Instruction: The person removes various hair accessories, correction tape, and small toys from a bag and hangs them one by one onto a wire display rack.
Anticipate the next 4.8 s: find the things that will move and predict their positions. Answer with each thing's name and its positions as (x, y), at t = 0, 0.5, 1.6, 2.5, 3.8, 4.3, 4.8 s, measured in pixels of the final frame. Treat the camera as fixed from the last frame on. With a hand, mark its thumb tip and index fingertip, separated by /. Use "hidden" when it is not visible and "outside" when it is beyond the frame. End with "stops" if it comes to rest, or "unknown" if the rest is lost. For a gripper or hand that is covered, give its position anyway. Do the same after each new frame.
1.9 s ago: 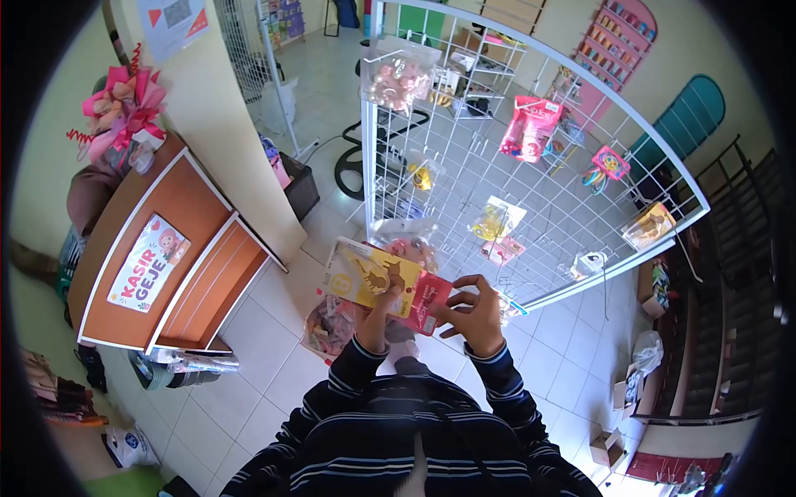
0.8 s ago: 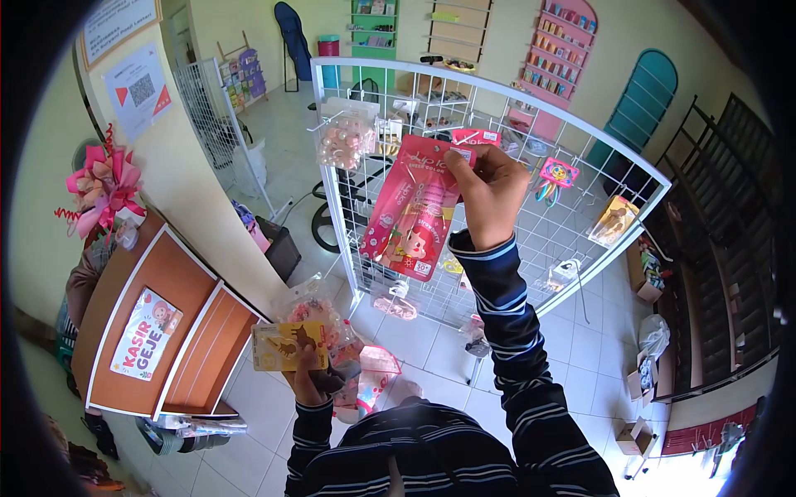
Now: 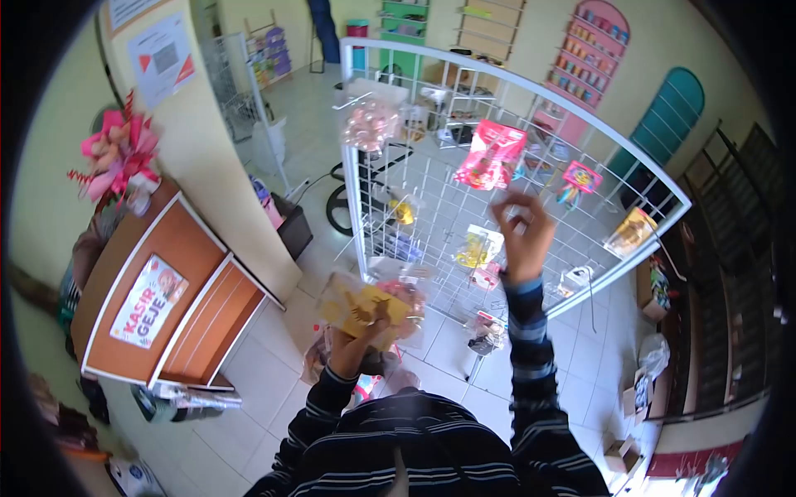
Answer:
yellow hair clip card: (363, 311) (395, 319) (660, 314) (631, 236) stops
clear packet of pink beaded accessories: (400, 302) hidden (490, 355) (471, 373) (332, 141) (329, 141) (367, 122)
left hand: (382, 323)/(377, 305) (409, 347)/(402, 319) (477, 361)/(481, 359) (470, 389)/(470, 377) (261, 356)/(260, 344) (267, 353)/(266, 342) (269, 355)/(266, 343)
right hand: (494, 206)/(506, 199) (413, 343)/(413, 312) (685, 306)/(697, 298) (649, 244)/(660, 236) (339, 119)/(350, 122) (340, 118)/(347, 118) (360, 109)/(368, 109)

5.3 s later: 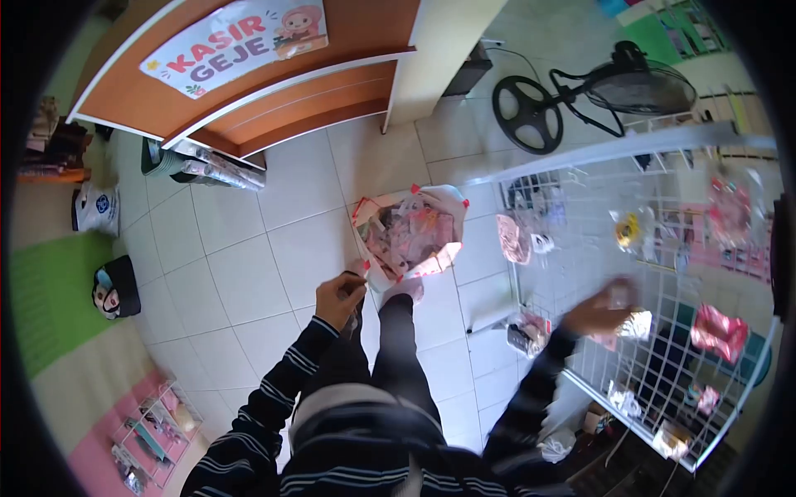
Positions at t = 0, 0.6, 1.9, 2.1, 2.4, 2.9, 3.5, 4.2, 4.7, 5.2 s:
clear packet with orange hair clip: hidden hidden (433, 254) (489, 289) (480, 398) (529, 441) (562, 418) (591, 372) (627, 329) (628, 329)
clear packet with red hair clip: hidden hidden (381, 247) (387, 281) hidden hidden hidden (552, 375) (553, 377) (574, 399)
left hand: (364, 290)/(364, 284) (394, 240)/(394, 229) (363, 238)/(366, 238) (379, 256)/(383, 250) (480, 349)/(499, 313) (571, 417)/(566, 415) (562, 438)/(584, 429) (554, 406)/(575, 391) (558, 406)/(576, 394) (589, 411)/(601, 403)
right hand: (591, 273)/(605, 276) (424, 228)/(434, 209) (422, 267)/(438, 256) (465, 301)/(492, 284) (503, 426)/(526, 438) (538, 445)/(548, 456) (577, 416)/(580, 402) (609, 377)/(606, 372) (633, 336)/(630, 331) (610, 401)/(620, 392)

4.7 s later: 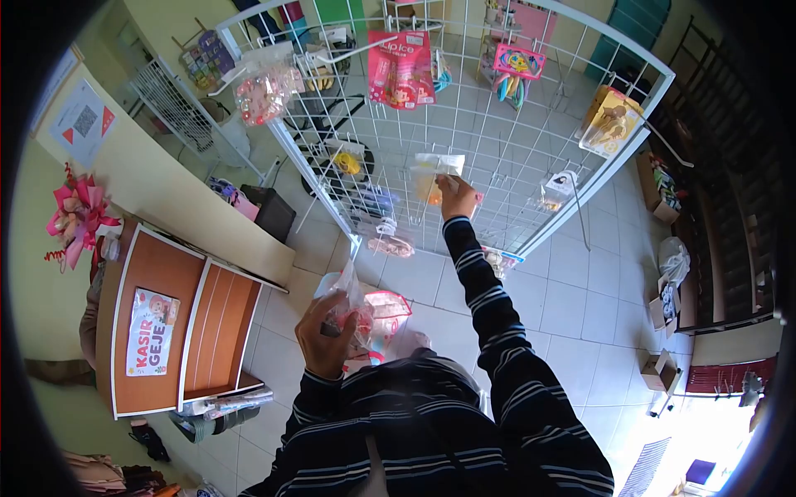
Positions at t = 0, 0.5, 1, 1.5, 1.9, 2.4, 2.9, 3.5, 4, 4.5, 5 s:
clear packet with red hair clip: (347, 304) (385, 292) (417, 258) (422, 254) (441, 191) stops
bunch of clear headband packets: hidden hidden hidden hidden hidden hidden hidden hidden (357, 323) (310, 352) (329, 414)
left hand: (353, 316)/(341, 297) (371, 288)/(375, 270) (404, 229)/(400, 234) (410, 220)/(399, 232) (367, 204)/(359, 203) (338, 372)/(334, 373) (338, 330)/(329, 327) (351, 344)/(345, 340) (343, 310)/(337, 311) (300, 352)/(298, 346) (317, 447)/(295, 433)
right hand: (439, 177)/(442, 177) (414, 248)/(423, 228) (433, 240)/(435, 247) (438, 229)/(440, 241) (451, 171)/(454, 174) (365, 337)/(360, 328) (358, 318)/(358, 299) (350, 321)/(340, 315) (365, 335)/(363, 335) (332, 359)/(323, 348) (377, 412)/(383, 406)

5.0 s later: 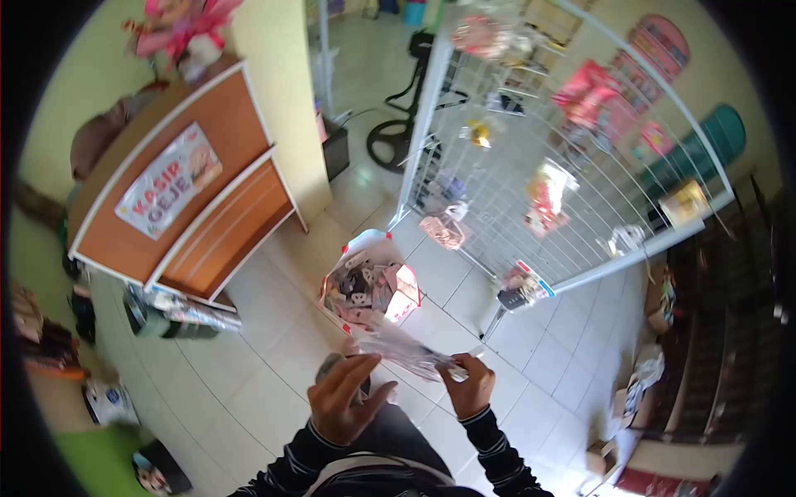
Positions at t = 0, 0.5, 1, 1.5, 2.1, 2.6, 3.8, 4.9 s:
bunch of clear headband packets: (404, 349) (493, 420) (468, 430) (472, 432) (467, 438) (449, 434) (412, 241) (469, 218)
left hand: (392, 383)/(379, 356) (481, 428)/(510, 413) (447, 422)/(454, 412) (450, 419)/(451, 410) (437, 421)/(444, 411) (414, 410)/(421, 399) (354, 233)/(358, 223) (407, 215)/(410, 203)
right hand: (441, 367)/(453, 361) (492, 427)/(512, 418) (485, 435)/(492, 430) (491, 440)/(502, 434) (485, 450)/(499, 437) (490, 438)/(487, 429) (540, 225)/(575, 206) (513, 229)/(524, 206)

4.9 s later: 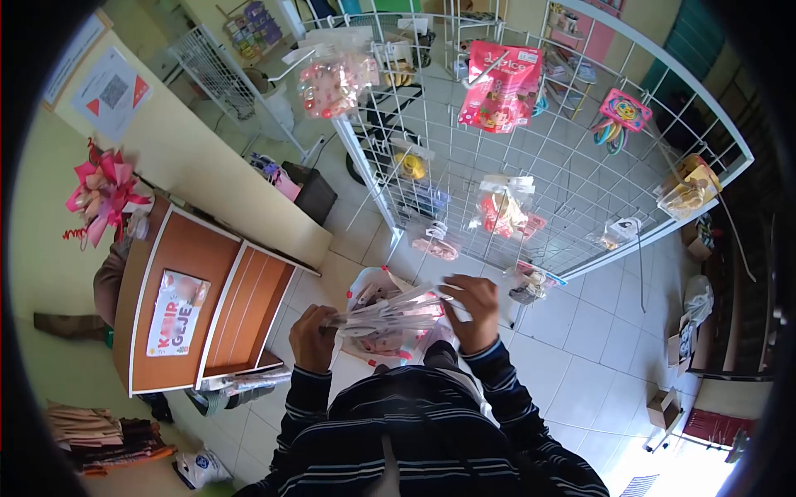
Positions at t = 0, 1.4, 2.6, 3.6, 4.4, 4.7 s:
bunch of clear headband packets: (389, 313) (446, 323) (415, 345) (346, 352) (407, 393) (440, 398)
left hand: (336, 324)/(333, 314) (386, 322)/(393, 308) (362, 346)/(364, 336) (296, 343)/(276, 305) (397, 384)/(392, 367) (405, 410)/(395, 387)
right hand: (443, 305)/(445, 283) (516, 320)/(523, 311) (459, 298)/(462, 292) (353, 286)/(365, 279) (406, 417)/(420, 391) (450, 414)/(456, 406)

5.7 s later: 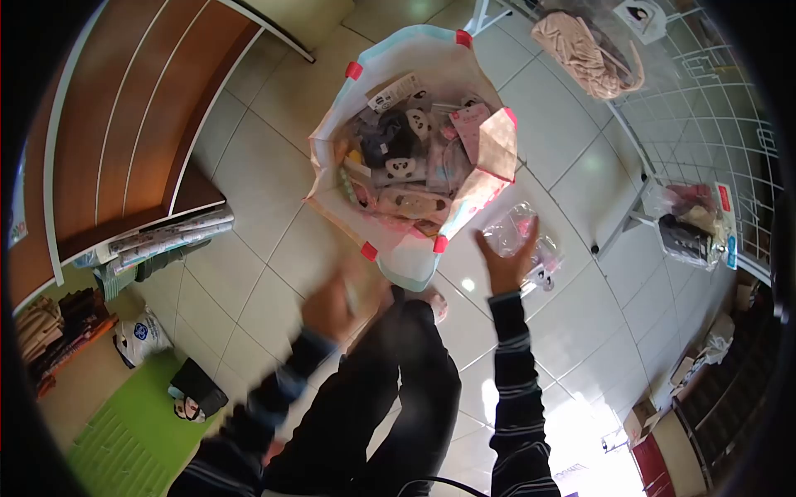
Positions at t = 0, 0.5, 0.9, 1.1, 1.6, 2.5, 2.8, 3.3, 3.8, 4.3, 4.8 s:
shopping bag with red handles: (413, 155) (424, 103) (433, 94) (437, 86) (443, 101) (448, 92) (449, 94) (447, 83) stops
yellow hair clip card: hidden (402, 78) (402, 78) (402, 78) (402, 78) (473, 80) (504, 86) (507, 98) (461, 118) (431, 129) hidden
orange-yellow hair clip card: hidden (508, 91) (508, 91) (508, 91) (508, 91) (508, 91) (508, 91) (508, 91) (508, 91) (506, 95) (514, 146)
left hand: (375, 292)/(354, 273) (298, 61)/(288, 60) (345, 121)/(344, 96) (342, 142)/(338, 103) (363, 179)/(347, 124) (370, 167)/(354, 119) (369, 167)/(353, 120) (398, 150)/(380, 110) (475, 177)/(462, 123) (408, 143)/(417, 143) unknown
right hand: (478, 233)/(536, 216) (564, 122)/(559, 107) (515, 190)/(515, 159) (447, 167)/(444, 147) (481, 95)/(499, 76) (458, 102)/(484, 80) (494, 107)/(526, 86) (500, 115)/(526, 92) (440, 181)/(470, 111) (495, 103)/(519, 88) (521, 133)/(510, 123)

